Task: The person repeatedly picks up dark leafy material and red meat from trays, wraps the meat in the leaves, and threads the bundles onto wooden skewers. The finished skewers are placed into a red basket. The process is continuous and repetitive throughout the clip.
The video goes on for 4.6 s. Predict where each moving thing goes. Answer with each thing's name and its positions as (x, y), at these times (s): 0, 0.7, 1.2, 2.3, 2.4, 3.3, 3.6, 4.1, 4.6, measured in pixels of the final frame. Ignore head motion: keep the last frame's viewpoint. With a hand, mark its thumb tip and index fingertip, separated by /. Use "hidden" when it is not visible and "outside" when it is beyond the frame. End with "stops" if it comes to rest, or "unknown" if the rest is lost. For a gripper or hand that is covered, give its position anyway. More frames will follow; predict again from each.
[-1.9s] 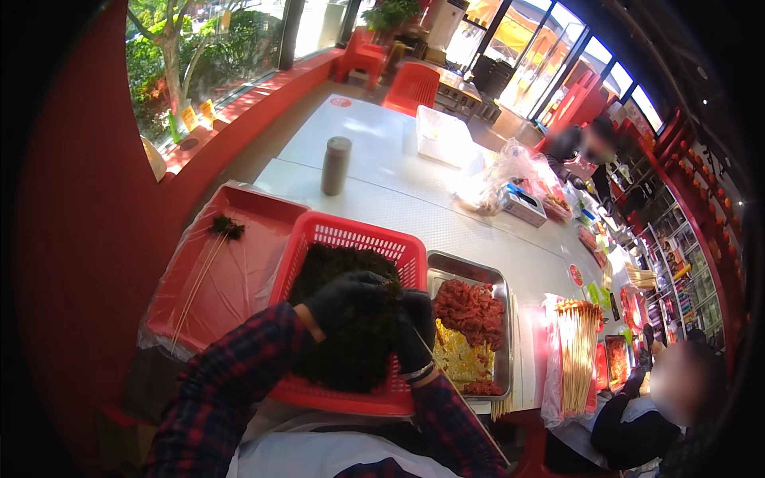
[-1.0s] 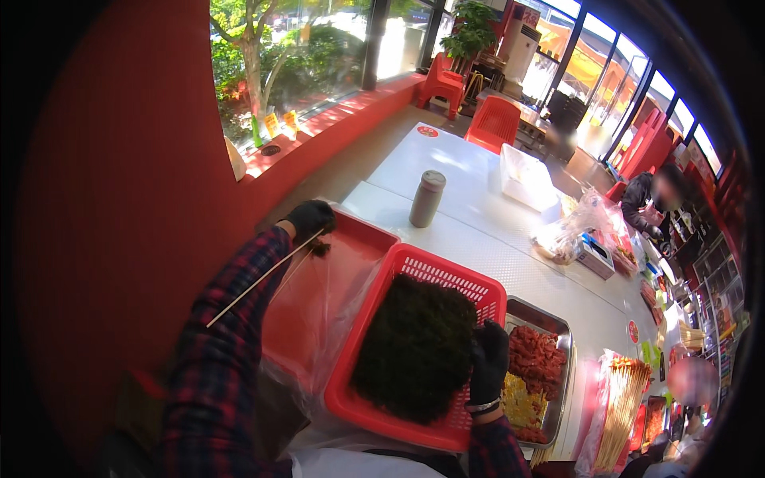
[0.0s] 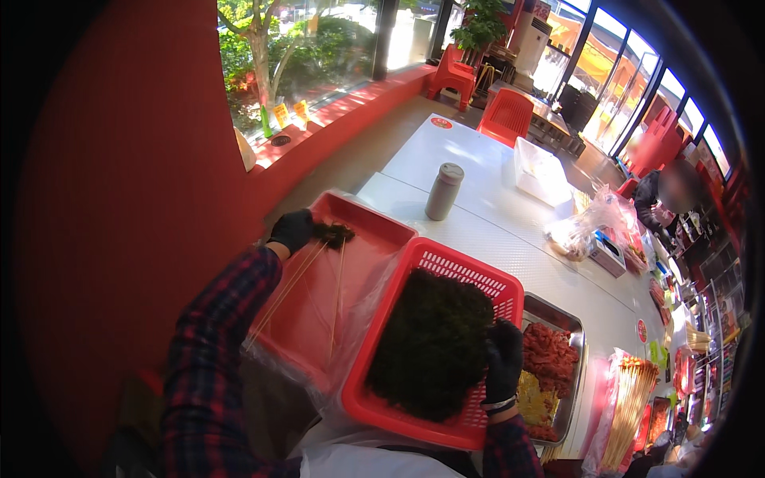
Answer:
wooden skewer with leafy bundle: (287, 290) (299, 294) (312, 297) stops
bunch of dark leafy strands: hidden hidden (458, 319) (532, 264) (553, 264) (546, 231) (541, 259) (482, 317) (490, 323)
left hand: (316, 228)/(309, 224) (350, 247)/(350, 233) (453, 326)/(463, 317) (544, 250)/(541, 241) (569, 243)/(560, 234) (558, 200)/(559, 201) (549, 241)/(548, 242) (478, 302)/(473, 299) (485, 319)/(494, 309)
right hand: (488, 343)/(500, 322) (503, 339)/(514, 321) (511, 331)/(521, 319) (504, 331)/(514, 317) (507, 333)/(517, 319) (468, 362)/(469, 360) (514, 333)/(534, 307) (492, 329)/(492, 318) (489, 327)/(493, 314)

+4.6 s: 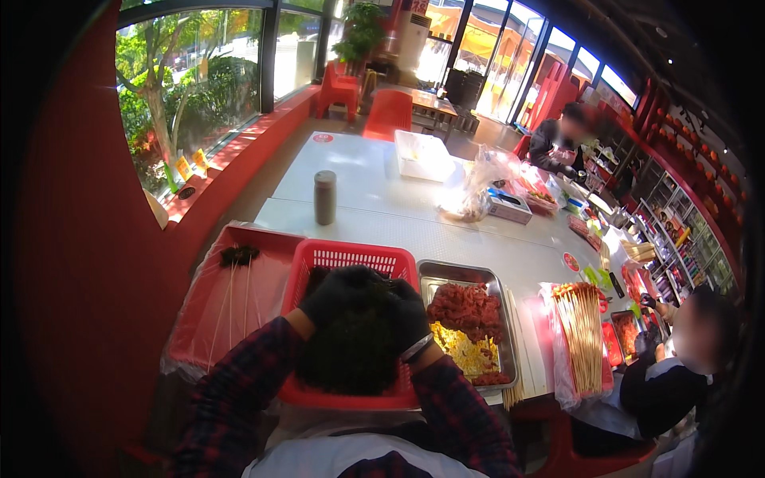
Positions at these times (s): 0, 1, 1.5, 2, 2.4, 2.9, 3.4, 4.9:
left hand: (373, 289)/(379, 279) (373, 310)/(382, 287) (370, 297)/(373, 288) (372, 299)/(375, 291) (366, 297)/(373, 280) (370, 303)/(377, 296) (367, 299)/(374, 293) (358, 288)/(368, 281)
right hand: (380, 295)/(379, 283) (383, 305)/(380, 296) (380, 303)/(379, 292) (382, 302)/(381, 297) (393, 298)/(393, 295) (384, 304)/(386, 295) (375, 307)/(379, 294) (394, 302)/(388, 289)

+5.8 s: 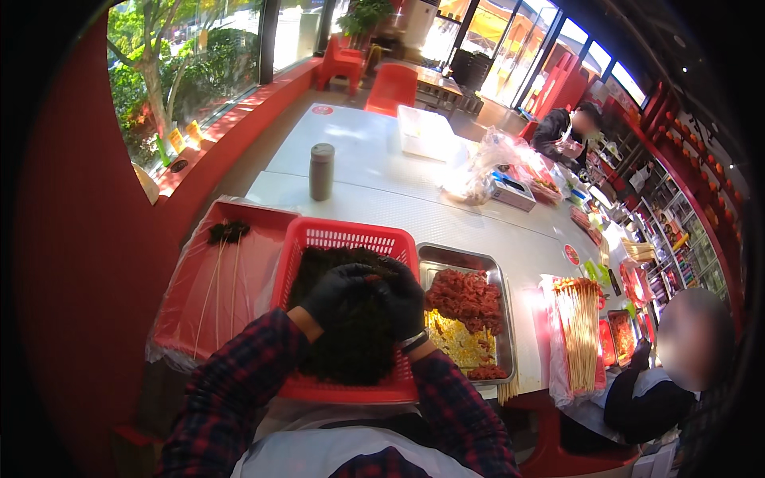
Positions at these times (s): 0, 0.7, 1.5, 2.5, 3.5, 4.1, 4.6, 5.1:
bunch of dark leafy strands: (373, 284) (374, 280) (385, 283) (355, 287) (350, 283) stops
small piece of red meat: (373, 278) (377, 277) hidden (361, 285) (355, 281) stops
left hand: (367, 277)/(376, 268) (363, 273)/(370, 266) (379, 298)/(384, 293) (357, 293)/(364, 287) (352, 289)/(356, 283) (346, 287)/(352, 278) (348, 288)/(352, 282) (353, 290)/(360, 281)
right hand: (378, 285)/(381, 262) (377, 285)/(380, 274) (390, 291)/(390, 280) (454, 312)/(460, 299) (527, 385)/(527, 383) (528, 387)/(532, 385) (532, 387)/(532, 387) (534, 388)/(537, 378)

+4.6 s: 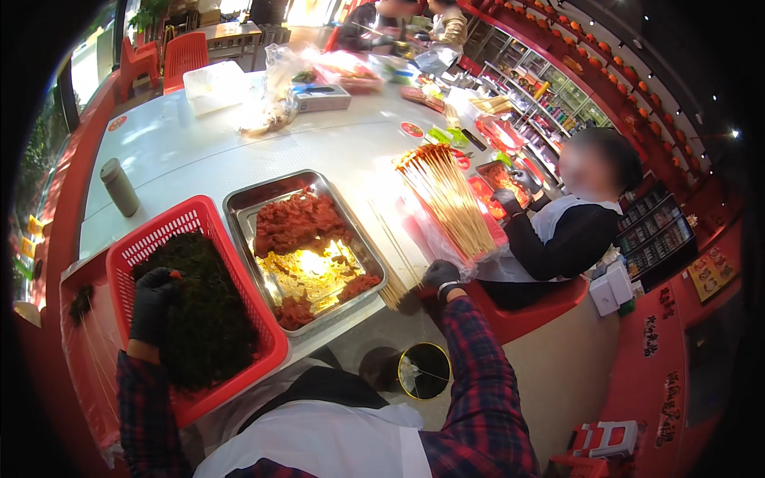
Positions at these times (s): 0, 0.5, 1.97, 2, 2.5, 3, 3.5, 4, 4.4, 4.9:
bunch of dark leafy strands: (172, 278) (169, 279) (172, 273) (172, 273) (167, 278) (172, 269) (174, 272) (173, 276) (173, 274) (73, 284)
wooden skewer: (398, 249) (401, 242) (274, 305) (274, 305) (272, 326) (281, 324) (283, 311) (281, 298) (273, 321) (113, 342)
left hand: (177, 285)/(176, 277) (177, 285)/(178, 273) (173, 268)/(178, 260) (174, 268)/(178, 261) (176, 270)/(182, 265) (179, 265)/(184, 259) (175, 270)/(180, 258) (176, 272)/(178, 263) (184, 274)/(189, 269) (73, 266)/(77, 273)
right hand: (427, 273)/(428, 274) (429, 273)/(428, 262) (203, 279)/(192, 271) (204, 280)/(192, 270) (201, 285)/(192, 279) (205, 277)/(199, 267) (207, 277)/(199, 268) (208, 279)/(197, 271) (205, 284)/(204, 269) (210, 278)/(203, 245)

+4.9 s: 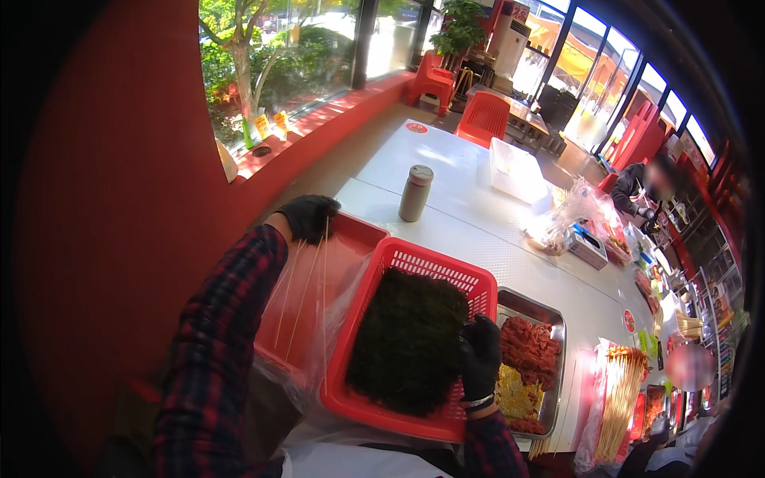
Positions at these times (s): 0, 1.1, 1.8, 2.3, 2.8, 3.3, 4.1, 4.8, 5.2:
bunch of dark leafy strands: (327, 219) (324, 236) stops
wooden skewer: (324, 293) (298, 296) stops
bunch of dark leafy strands: hidden hidden (441, 327) (467, 297) (458, 310) (459, 322) (456, 319) (453, 316) (462, 329)
left hand: (333, 203)/(331, 212) (364, 275)/(363, 270) (428, 343)/(425, 338) (458, 291)/(460, 290) (453, 294)/(463, 297) (445, 324)/(460, 322) (452, 339)/(464, 336) (448, 312)/(456, 309) (451, 332)/(463, 327)
right hand: (462, 342)/(478, 317) (487, 332)/(498, 317) (481, 328)/(494, 314) (488, 313)/(491, 302) (456, 322)/(460, 313) (461, 324)/(466, 319) (468, 333)/(469, 327) (455, 334)/(458, 323) (465, 331)/(469, 320)

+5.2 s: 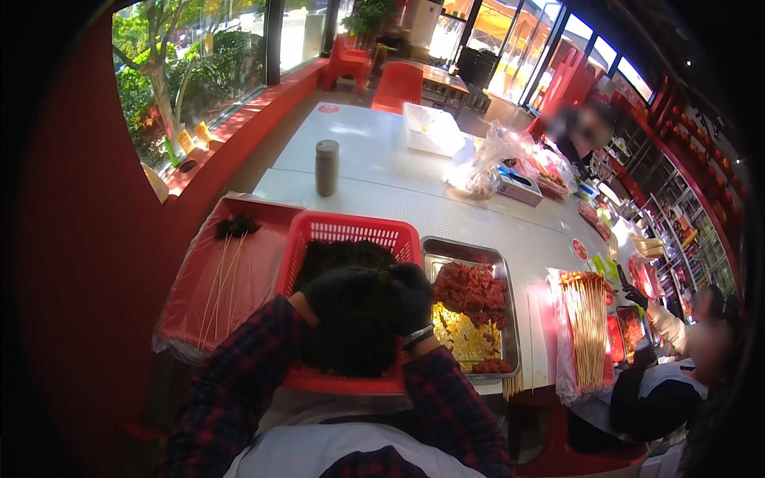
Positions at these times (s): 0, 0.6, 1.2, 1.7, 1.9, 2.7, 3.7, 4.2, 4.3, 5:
bunch of dark leafy strands: (385, 280) (374, 270) (380, 270) (387, 277) (393, 274) (379, 273) (376, 277) (370, 273) (373, 277) (362, 276)
left hand: (371, 283)/(384, 277) (367, 259)/(380, 256) (369, 267)/(382, 264) (391, 295)/(395, 281) (381, 284)/(387, 266) (370, 277)/(374, 270) (369, 278)/(373, 271) (363, 277)/(368, 268) (368, 279)/(373, 271) (362, 278)/(366, 272)
right hand: (391, 283)/(391, 270) (373, 289)/(371, 270) (391, 278)/(394, 265) (394, 280)/(394, 271) (402, 279)/(396, 271) (388, 282)/(383, 268) (387, 283)/(387, 271) (381, 287)/(379, 275) (383, 286)/(382, 276) (442, 280)/(446, 264)

